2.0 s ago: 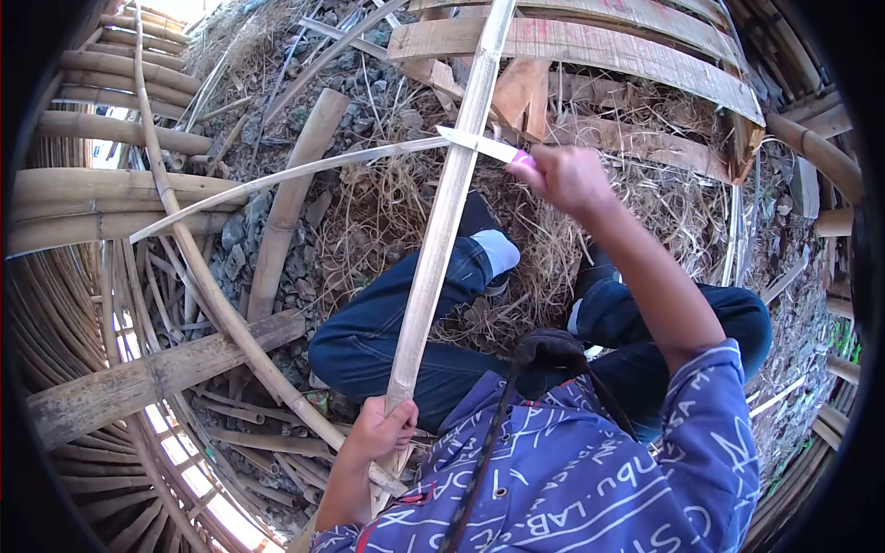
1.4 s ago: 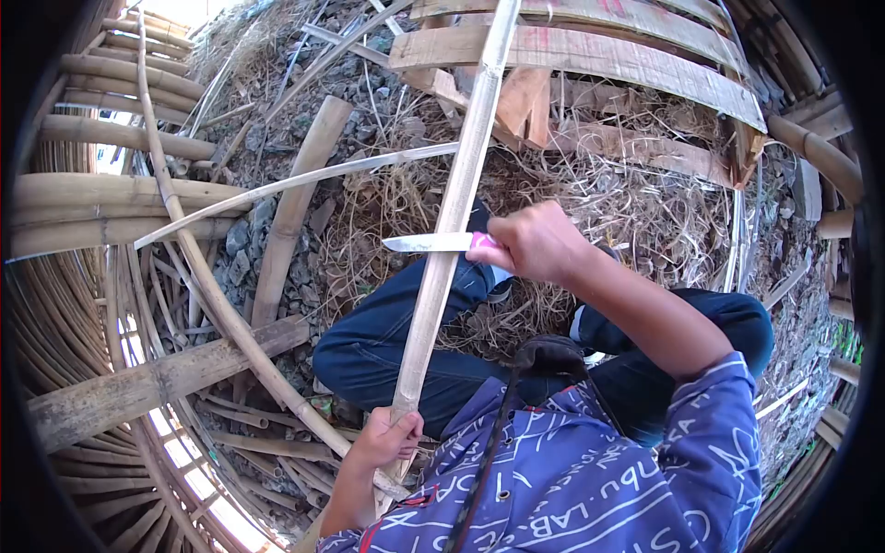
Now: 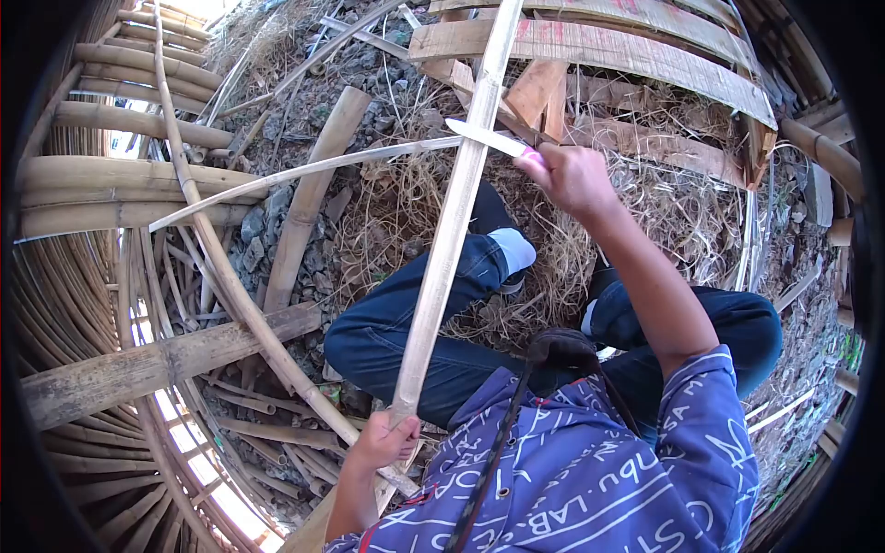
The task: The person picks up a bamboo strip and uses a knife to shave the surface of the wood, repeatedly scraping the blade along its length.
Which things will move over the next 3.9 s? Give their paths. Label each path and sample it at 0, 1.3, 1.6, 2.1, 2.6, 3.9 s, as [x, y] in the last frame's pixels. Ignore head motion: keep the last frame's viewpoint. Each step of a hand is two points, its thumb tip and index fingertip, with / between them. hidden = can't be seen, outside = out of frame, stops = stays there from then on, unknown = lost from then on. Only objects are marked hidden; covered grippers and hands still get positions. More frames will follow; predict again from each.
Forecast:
wide bamboo strip: [459, 205] [450, 205] [441, 210] [431, 206] [426, 203] [482, 200]
knife with pink handle: [501, 144] [496, 140] [460, 182] [493, 138] [467, 132] [501, 184]
left hand: [415, 413]/[416, 432] [410, 415]/[411, 432] [406, 414]/[408, 433] [402, 412]/[406, 432] [403, 409]/[405, 428] [424, 401]/[396, 417]
right hand: [515, 163]/[545, 164] [506, 165]/[530, 175] [488, 177]/[520, 179] [493, 164]/[522, 170] [483, 154]/[512, 162] [516, 204]/[544, 210]

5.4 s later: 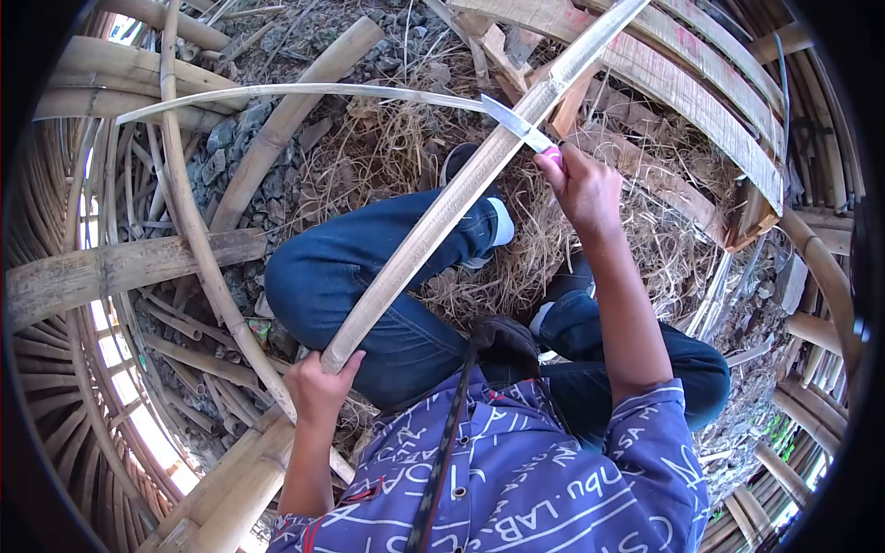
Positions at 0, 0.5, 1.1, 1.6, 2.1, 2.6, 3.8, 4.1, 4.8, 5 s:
wide bamboo strip: [470, 182] [495, 172] [486, 179] [490, 175] [481, 179] [484, 181] [472, 183] [477, 183] [480, 175] [482, 172]
knife with pink handle: [528, 134] [663, 142] [526, 161] [538, 139] [512, 152] [546, 141] [526, 148] [561, 118] [566, 124] [581, 129]
right hand: [533, 157]/[564, 169] [642, 148]/[629, 179] [533, 184]/[547, 203] [531, 166]/[558, 184] [526, 174]/[554, 188] [528, 174]/[553, 187] [545, 161]/[567, 173] [559, 148]/[568, 159] [577, 139]/[545, 175] [590, 142]/[559, 180]

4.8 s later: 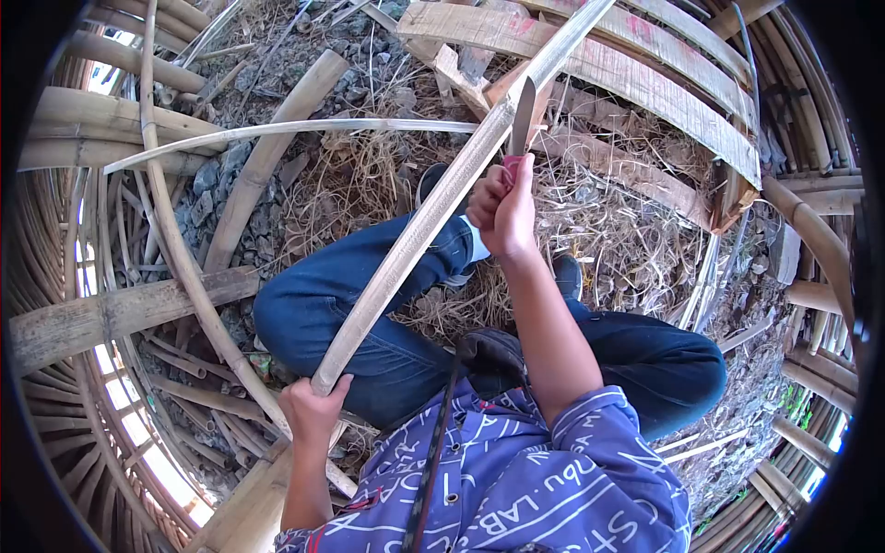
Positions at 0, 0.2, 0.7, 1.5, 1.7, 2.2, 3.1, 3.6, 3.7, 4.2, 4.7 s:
wide bamboo strip: [447, 196] [449, 193] [457, 192] [477, 196] [475, 197] [478, 199] [465, 201] [473, 206] [471, 206] [464, 202] [463, 203]
knife with pink handle: [519, 135] [533, 139] [583, 123] [590, 150] [589, 153] [600, 169] [523, 130] [533, 135] [574, 140] [536, 139] [539, 147]
right hand: [532, 149]/[504, 190] [544, 150]/[516, 193] [527, 133]/[530, 137] [559, 128]/[553, 134] [557, 129]/[554, 137] [592, 190]/[556, 205] [516, 158]/[525, 167] [535, 158]/[553, 170] [553, 154]/[563, 166] [532, 159]/[530, 195] [543, 163]/[538, 180]

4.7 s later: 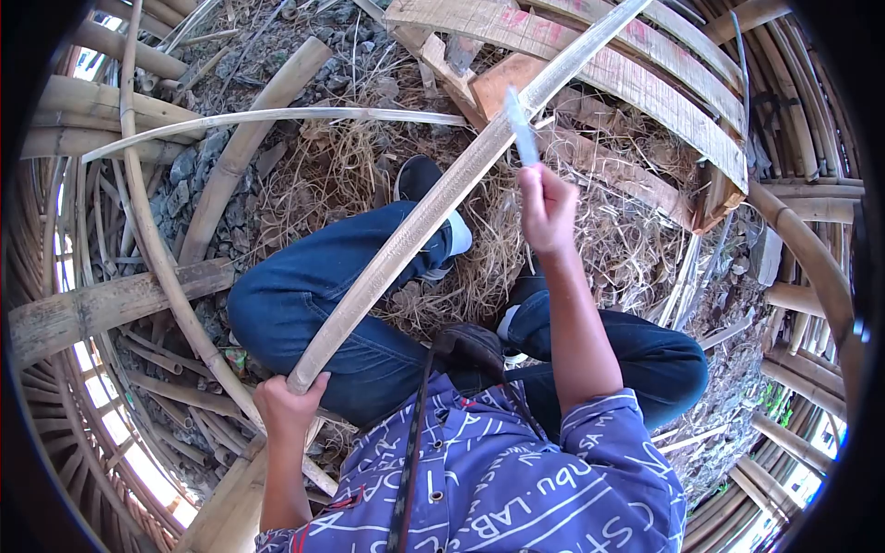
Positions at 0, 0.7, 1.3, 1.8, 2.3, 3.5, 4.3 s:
wide bamboo strip: [444, 196] [440, 197] [449, 199] [450, 204] [440, 211] [441, 209] [435, 218]
knife with pink handle: [526, 141] [488, 144] [576, 194] [427, 219] [486, 168] [491, 160] [484, 162]
right hand: [529, 157]/[523, 174] [513, 158]/[508, 186] [578, 197]/[553, 237] [440, 235]/[472, 245] [489, 186]/[518, 196] [491, 181]/[514, 199] [485, 184]/[508, 209]

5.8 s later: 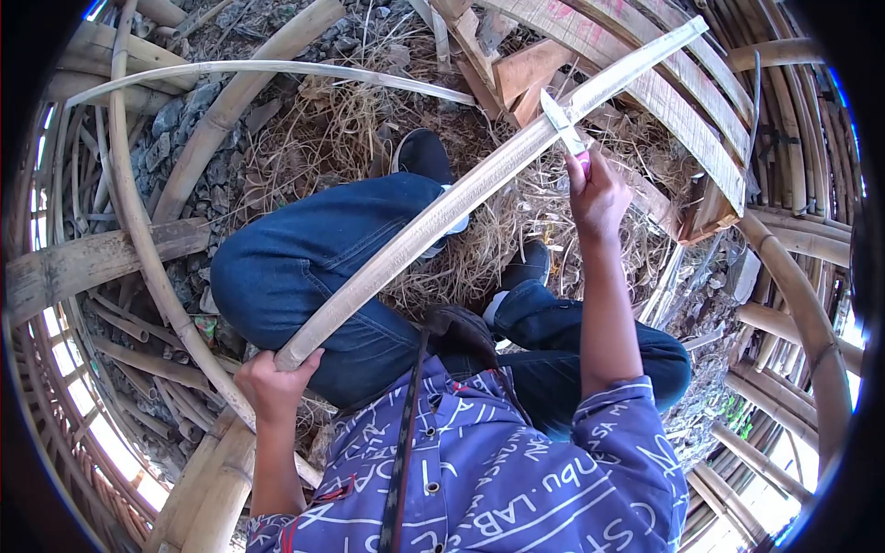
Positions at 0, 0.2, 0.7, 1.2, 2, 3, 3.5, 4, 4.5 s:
wide bamboo strip: [477, 185] [467, 184] [454, 189] [449, 186] [461, 185] [458, 190] [453, 201] [442, 219] [437, 224]
knife with pink handle: [568, 134] [560, 128] [581, 143] [555, 122] [659, 158] [489, 204] [346, 284] [353, 283] [368, 271]
left hand: [320, 349]/[280, 365] [318, 348]/[280, 364] [315, 349]/[281, 365] [316, 349]/[282, 367] [315, 348]/[278, 365] [325, 352]/[283, 367] [324, 351]/[287, 370] [334, 354]/[297, 377] [333, 354]/[295, 374]
right hand: [563, 149]/[584, 163] [548, 146]/[565, 167] [574, 153]/[557, 187] [561, 140]/[548, 163] [628, 128]/[615, 130] [500, 228]/[499, 252] [362, 304]/[393, 304] [361, 307]/[404, 312] [381, 294]/[423, 305]

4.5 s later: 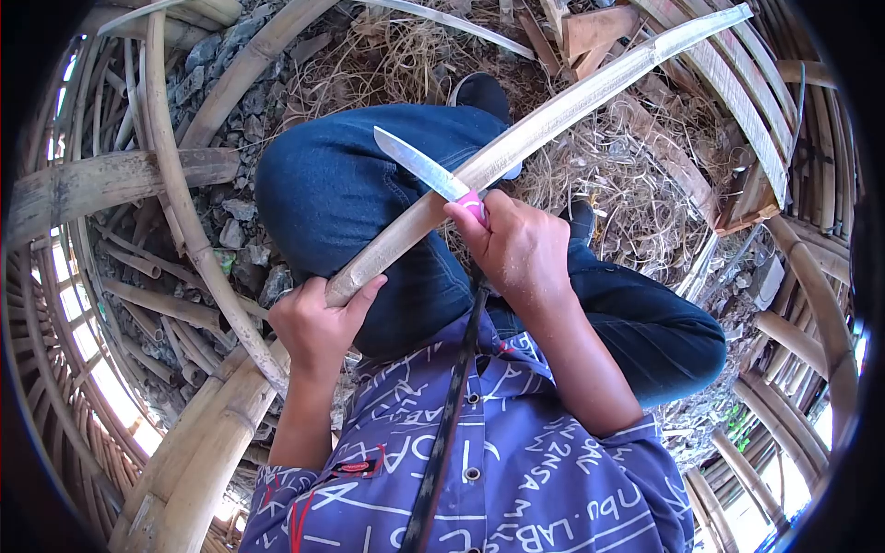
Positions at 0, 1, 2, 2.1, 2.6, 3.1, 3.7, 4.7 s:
wide bamboo strip: [514, 145] [496, 147] [492, 149] [492, 150] [496, 157] [493, 156] [494, 160] [510, 138]
knife with pink handle: [440, 180] [464, 164] [644, 56] [649, 53] [506, 117] [560, 84] [693, 62] [555, 140]
left hand: [380, 277]/[330, 299] [375, 276]/[326, 301] [373, 275]/[326, 299] [371, 274]/[324, 299] [375, 276]/[325, 298] [375, 275]/[327, 297] [369, 277]/[318, 296] [347, 296]/[325, 307]
right hand: [452, 207]/[496, 226] [475, 192]/[517, 217] [636, 63]/[649, 93] [652, 61]/[661, 95] [523, 138]/[547, 181] [566, 101]/[590, 136] [688, 82]/[694, 107] [560, 169]/[556, 205]

